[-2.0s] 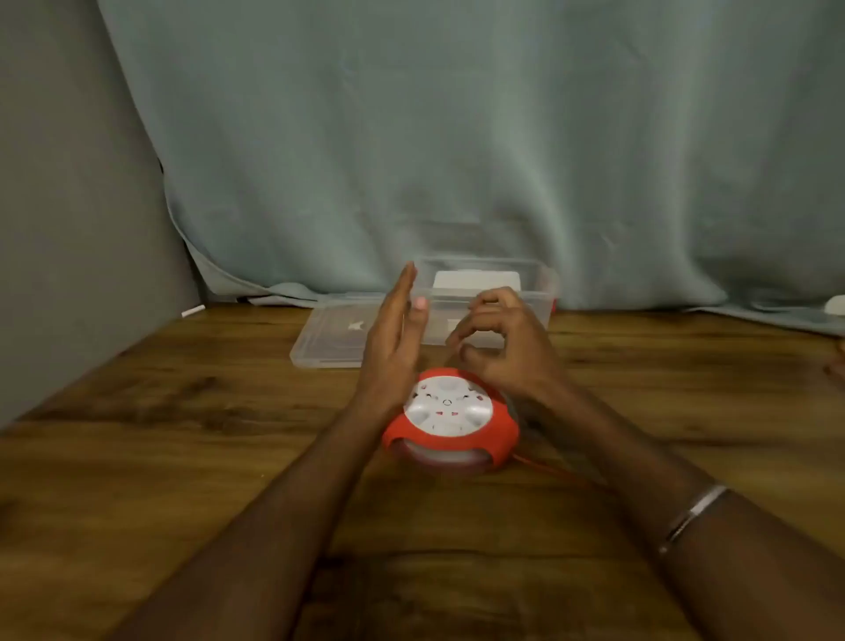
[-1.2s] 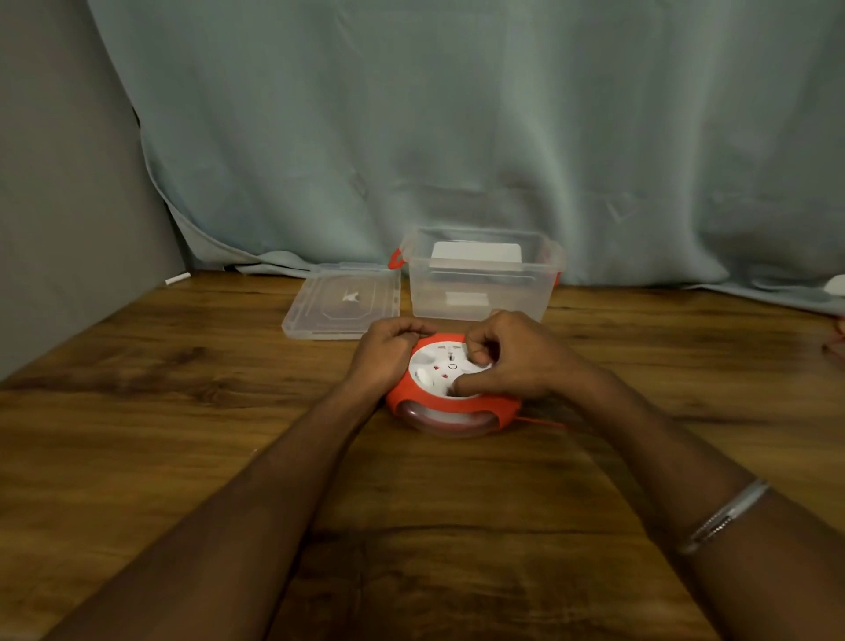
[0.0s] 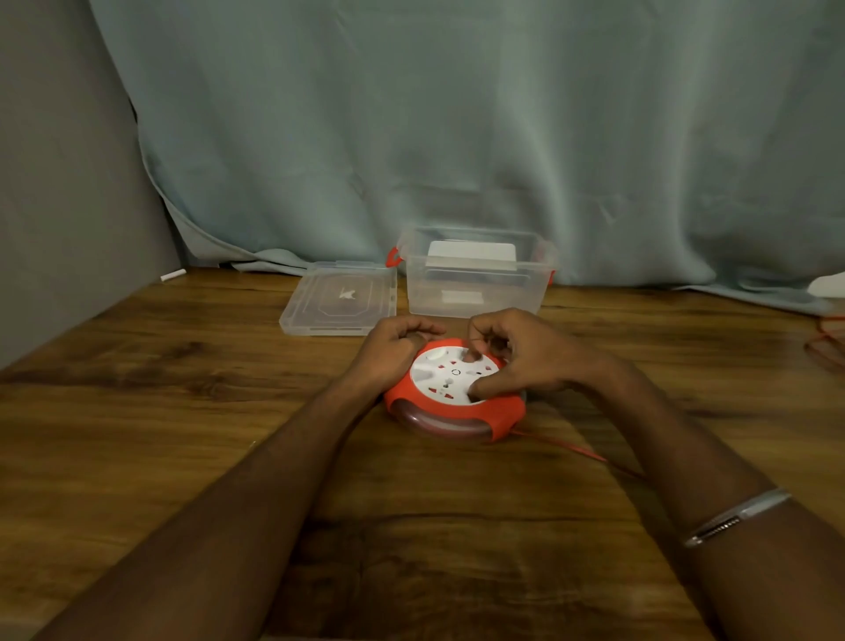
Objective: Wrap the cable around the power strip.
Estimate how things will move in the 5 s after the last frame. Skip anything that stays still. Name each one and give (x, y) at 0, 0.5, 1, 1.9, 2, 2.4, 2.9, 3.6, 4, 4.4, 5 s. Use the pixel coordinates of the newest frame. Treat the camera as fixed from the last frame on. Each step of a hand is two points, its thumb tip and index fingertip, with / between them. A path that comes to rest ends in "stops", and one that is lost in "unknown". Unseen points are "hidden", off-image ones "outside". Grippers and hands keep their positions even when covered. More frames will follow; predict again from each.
left hand: (420, 332)/(441, 328) (420, 336)/(439, 331) (427, 429)/(447, 336) (433, 438)/(445, 338) (433, 438)/(447, 336) (423, 435)/(456, 347) (436, 430)/(456, 342) (437, 434)/(456, 345) (440, 427)/(453, 336) (442, 428)/(458, 340) (434, 431)/(451, 341)
right hand: (469, 395)/(485, 362) (430, 374)/(480, 380) (479, 384)/(472, 356) (468, 370)/(481, 364) (491, 375)/(466, 361) (492, 398)/(480, 350) (456, 387)/(496, 370) (498, 384)/(465, 350) (467, 394)/(485, 363) (466, 374)/(481, 366) (494, 395)/(476, 337)

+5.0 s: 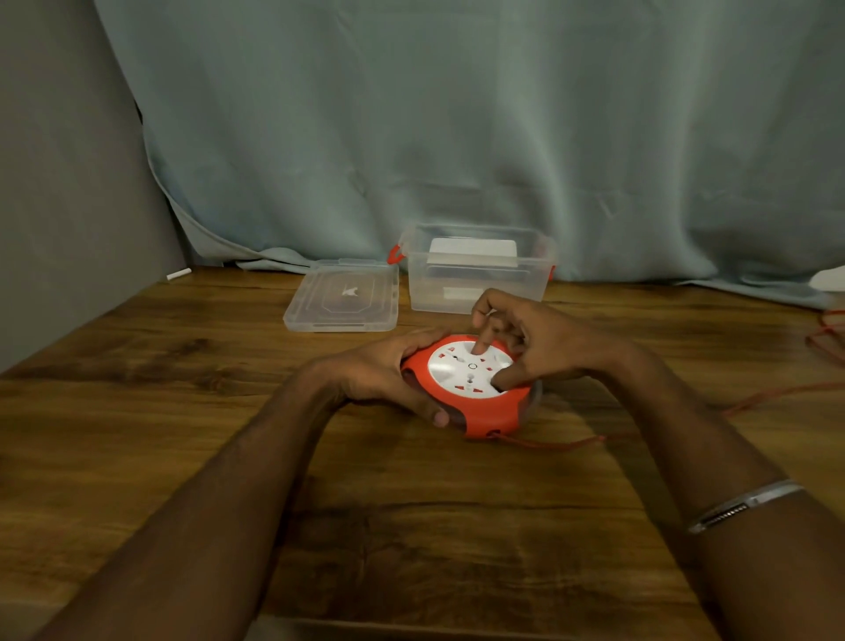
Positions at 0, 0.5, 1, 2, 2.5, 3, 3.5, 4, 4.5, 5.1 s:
left hand: (435, 424)/(453, 336) (436, 421)/(460, 344) (439, 425)/(456, 338) (449, 431)/(460, 334) (445, 428)/(464, 336) (445, 428)/(462, 335) (446, 418)/(457, 331) (448, 421)/(454, 330) (453, 427)/(455, 330) (442, 428)/(461, 337)
right hand: (494, 388)/(477, 331) (456, 380)/(494, 367) (506, 373)/(465, 349) (462, 375)/(502, 360) (506, 373)/(482, 349) (472, 383)/(501, 357) (478, 357)/(481, 348) (500, 377)/(496, 338) (477, 381)/(516, 362) (516, 374)/(485, 355)

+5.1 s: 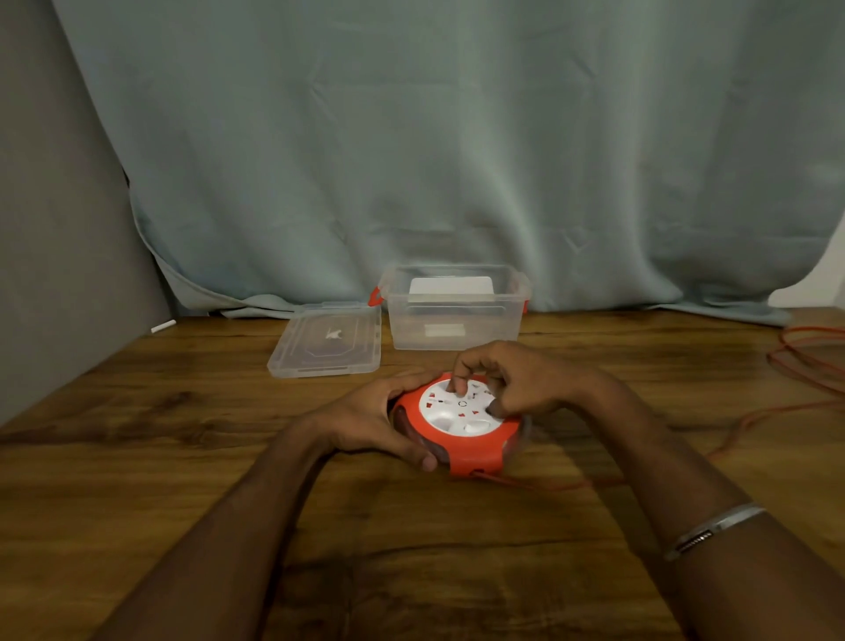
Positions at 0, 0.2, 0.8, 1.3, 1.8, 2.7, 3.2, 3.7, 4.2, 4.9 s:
left hand: (425, 468)/(441, 375) (429, 469)/(439, 373) (427, 464)/(440, 373) (427, 462)/(443, 374) (433, 463)/(435, 369) (428, 468)/(441, 373) (431, 461)/(432, 361) stops
right hand: (494, 409)/(463, 392) (489, 420)/(471, 377) (447, 417)/(488, 403) (494, 414)/(444, 335) (452, 421)/(461, 372) (488, 419)/(442, 329) (437, 407)/(454, 379) (492, 417)/(455, 362) (453, 425)/(483, 400) (494, 416)/(465, 373)

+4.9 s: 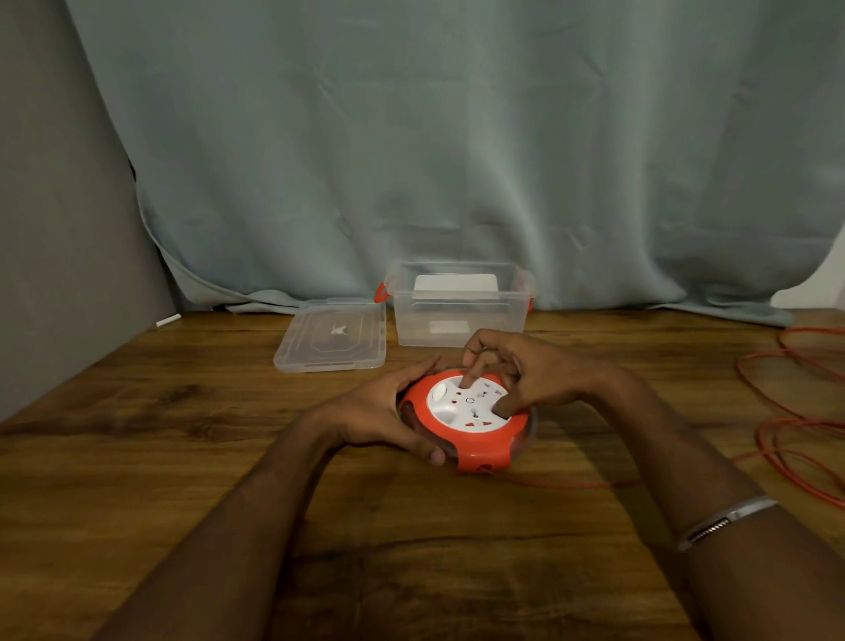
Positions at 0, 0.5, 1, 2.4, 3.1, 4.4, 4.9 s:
left hand: (438, 464)/(439, 359) (435, 459)/(436, 358) (438, 464)/(443, 364) (436, 443)/(441, 345) (436, 452)/(433, 361) stops
right hand: (500, 412)/(471, 369) (470, 423)/(478, 384) (462, 401)/(484, 388) (501, 409)/(484, 355) (456, 404)/(493, 383) (469, 412)/(494, 393) (498, 399)/(482, 374)

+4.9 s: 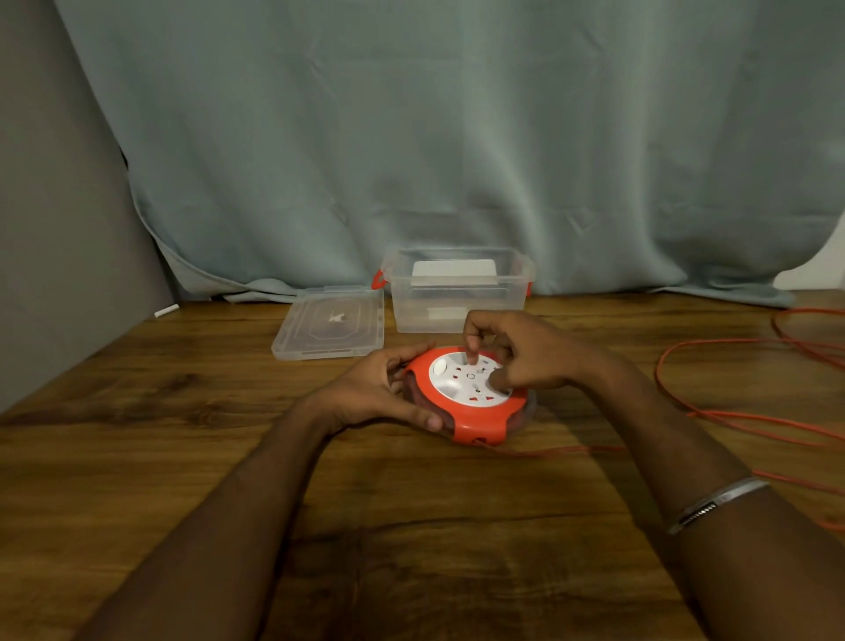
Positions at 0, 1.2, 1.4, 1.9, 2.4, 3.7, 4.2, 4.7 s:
right hand: (496, 383)/(479, 359) (462, 384)/(505, 374) (495, 379)/(483, 366) (499, 389)/(482, 365) (477, 399)/(496, 375) (471, 400)/(476, 362) (446, 383)/(493, 382) (490, 391)/(449, 345)

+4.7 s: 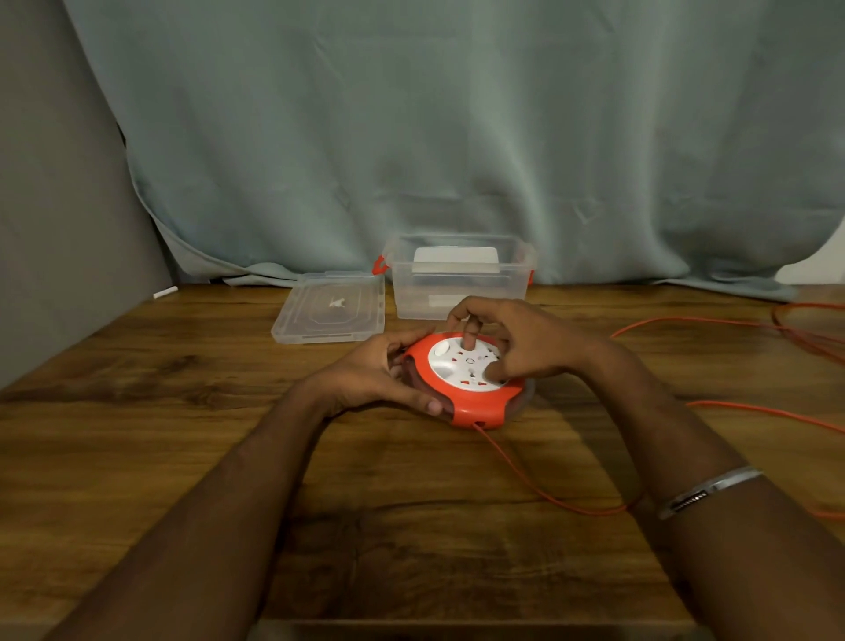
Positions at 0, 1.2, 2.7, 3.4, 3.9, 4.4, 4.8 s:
right hand: (491, 376)/(451, 329) (456, 374)/(502, 360) (455, 371)/(500, 359) (497, 375)/(466, 316) (468, 379)/(487, 353) (485, 363)/(460, 347) (502, 371)/(462, 329)

